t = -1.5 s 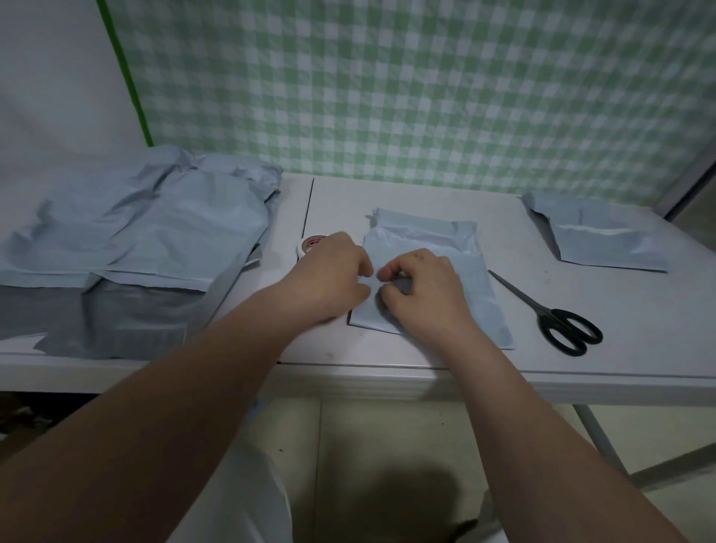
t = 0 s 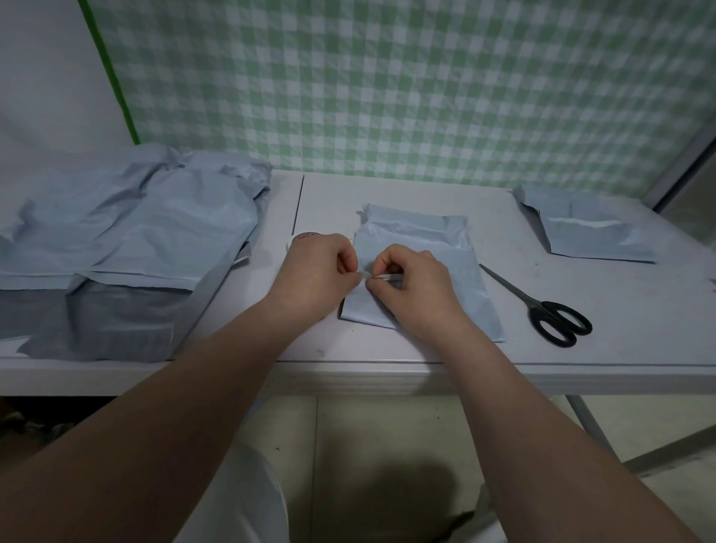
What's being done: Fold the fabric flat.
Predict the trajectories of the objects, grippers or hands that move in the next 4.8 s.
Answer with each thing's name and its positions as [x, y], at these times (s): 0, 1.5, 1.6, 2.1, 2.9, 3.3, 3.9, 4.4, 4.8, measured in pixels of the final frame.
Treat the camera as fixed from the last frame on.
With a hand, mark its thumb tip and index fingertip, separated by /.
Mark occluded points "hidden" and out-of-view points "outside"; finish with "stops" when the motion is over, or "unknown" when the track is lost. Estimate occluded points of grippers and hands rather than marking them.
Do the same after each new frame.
left hand: [355, 271]/[353, 272] [349, 306]/[356, 305] [349, 305]/[356, 304] [347, 305]/[352, 305] [347, 301]/[349, 309] [349, 302]/[346, 317] [355, 299]/[361, 288] [343, 297]/[355, 284] [348, 302]/[362, 277]
right hand: [367, 278]/[376, 279] [350, 276]/[348, 277] [350, 276]/[348, 276] [348, 274]/[347, 276] [350, 270]/[347, 274] [362, 279]/[347, 288] [365, 299]/[354, 290] [365, 303]/[360, 301] [356, 344]/[359, 323]

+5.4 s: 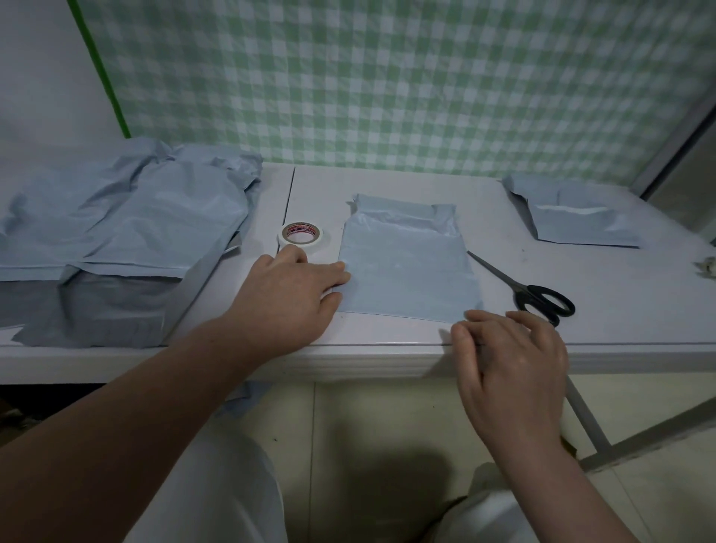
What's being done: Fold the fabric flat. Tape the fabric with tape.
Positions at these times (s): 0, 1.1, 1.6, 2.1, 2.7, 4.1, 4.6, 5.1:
small light blue fabric sheet: [405, 257] [408, 258] [409, 260] [411, 260] [412, 263] [422, 246] stops
white tape roll: [300, 235] [300, 235] [300, 235] [300, 235] [300, 235] hidden [392, 255] [397, 248]
left hand: [335, 287]/[348, 278] [372, 294]/[354, 266] [366, 297]/[369, 262] [379, 308]/[387, 308] [315, 314]/[340, 306] [327, 250]/[320, 236] [374, 254]/[386, 254] [381, 242]/[397, 211]
right hand: [464, 325]/[461, 330] [406, 303]/[406, 316] [483, 323]/[482, 318] [450, 326]/[443, 324] [463, 310]/[474, 275] [417, 291]/[448, 261] [426, 243]/[408, 231] [404, 259]/[398, 265]

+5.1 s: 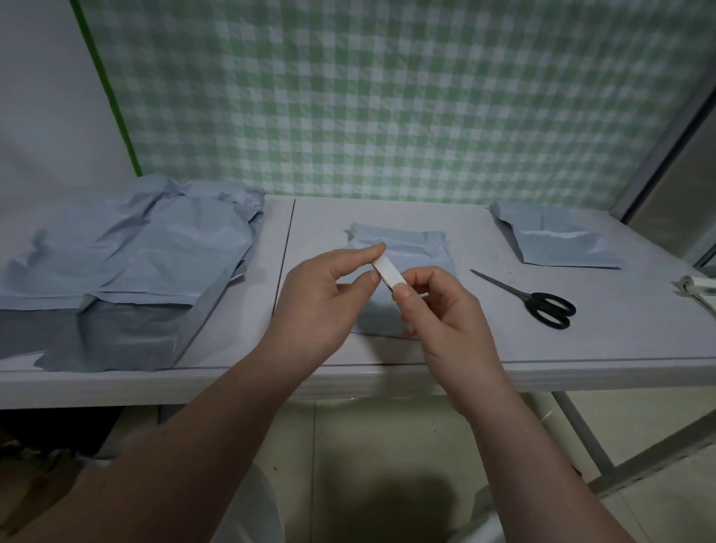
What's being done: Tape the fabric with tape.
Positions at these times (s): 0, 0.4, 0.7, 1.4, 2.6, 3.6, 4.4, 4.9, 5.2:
white tape roll: [389, 274] [396, 279] [392, 284] [414, 250] [400, 270] stops
left hand: [374, 269]/[388, 241] [380, 266]/[392, 264] [369, 258]/[378, 267] [334, 233]/[337, 246] [341, 272]/[336, 280] [340, 274]/[333, 279] [389, 308]/[373, 264] [392, 311]/[375, 270] [393, 311]/[378, 270]
right hand: [395, 284]/[390, 289] [391, 287]/[392, 293] [404, 284]/[393, 302] [415, 214]/[424, 257] [395, 247]/[415, 275] [387, 250]/[407, 274] [385, 248]/[407, 274] [384, 246]/[404, 275] [386, 249]/[398, 275]

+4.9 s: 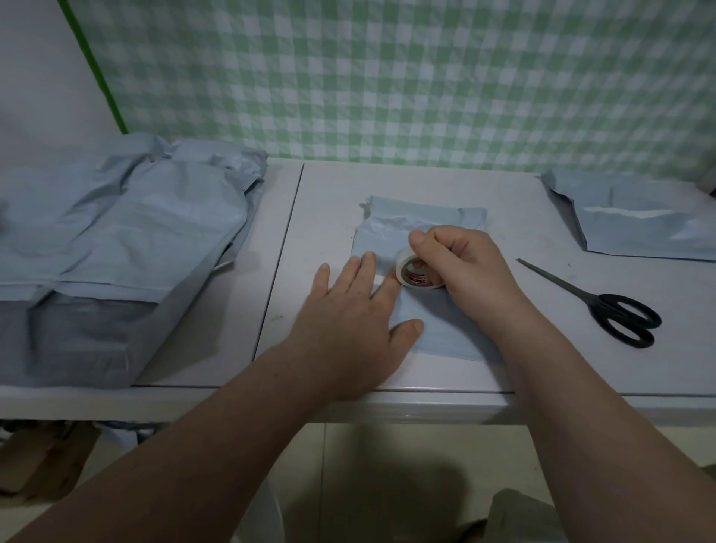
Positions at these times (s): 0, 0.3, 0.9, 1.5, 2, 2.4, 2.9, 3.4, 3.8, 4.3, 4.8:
white tape roll: [421, 270] [421, 270] [422, 270] [434, 272] [456, 271] [447, 265] [458, 267] [457, 268] [457, 269] [504, 275] [493, 280]
left hand: [415, 315]/[396, 259] [416, 315]/[399, 258] [427, 306]/[386, 280] [424, 319]/[390, 274] [426, 319]/[392, 278] [439, 320]/[422, 276] [454, 318]/[422, 271] [475, 337]/[428, 295] [481, 339]/[427, 295] [475, 335]/[428, 287] [489, 331]/[456, 280]
right hand: [409, 230]/[433, 271] [411, 234]/[425, 269] [409, 236]/[419, 269] [414, 238]/[442, 271] [432, 250]/[455, 277] [430, 249]/[455, 274] [468, 279]/[463, 257] [470, 275]/[464, 257] [469, 266]/[465, 234] [528, 265]/[501, 247] [513, 275]/[483, 250]

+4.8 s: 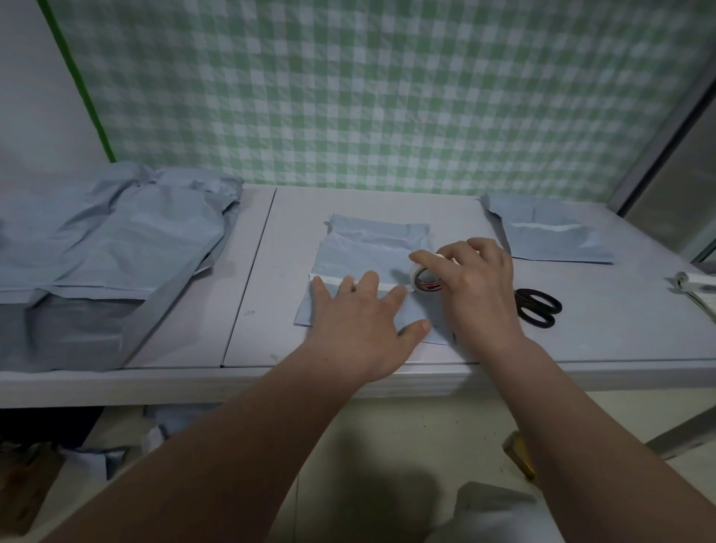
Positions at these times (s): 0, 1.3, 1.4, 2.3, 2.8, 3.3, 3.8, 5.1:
white tape roll: [428, 278] [431, 271] [431, 272] [429, 272] [447, 272] [443, 273] [464, 278] [465, 275]
left hand: [424, 316]/[402, 280] [431, 320]/[426, 330] [437, 333]/[431, 340] [424, 311]/[404, 276] [425, 311]/[403, 277] [437, 313]/[422, 275] [440, 315]/[412, 276] [451, 310]/[438, 280]
right hand: [442, 272]/[421, 254] [441, 273]/[435, 252] [442, 272]/[435, 252] [441, 273]/[433, 251] [472, 270]/[451, 241] [457, 269]/[449, 236] [491, 271]/[472, 243] [449, 267]/[462, 265]

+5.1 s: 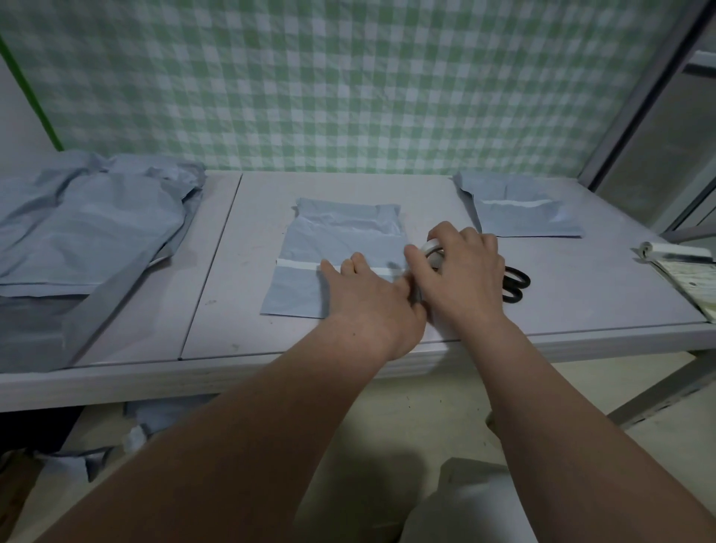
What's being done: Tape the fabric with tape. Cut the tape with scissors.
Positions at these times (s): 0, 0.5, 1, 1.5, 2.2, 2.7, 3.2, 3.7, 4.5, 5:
white tape roll: [433, 254] [435, 257] [435, 258] [434, 257] [443, 249] [432, 257] [437, 261] [432, 255] [389, 248] [388, 249]
black-handled scissors: [511, 281] [511, 281] [511, 281] [511, 281] [511, 281] [511, 281] [511, 281] [492, 274] [473, 276] [462, 295]
left hand: [419, 290]/[407, 261] [407, 288]/[392, 258] [328, 282]/[310, 253] [328, 280]/[308, 248] [447, 357]/[436, 361] [435, 262]/[422, 278] [453, 227]/[449, 245] [425, 250]/[423, 251] [376, 242]/[373, 256] [375, 245]/[376, 247]
right hand: [416, 246]/[431, 244] [420, 266]/[436, 245] [421, 266]/[436, 246] [422, 267]/[437, 248] [430, 242]/[434, 242] [445, 242]/[430, 236] [450, 235]/[433, 248] [509, 277]/[495, 276] [459, 255]/[453, 286] [452, 276]/[457, 309]

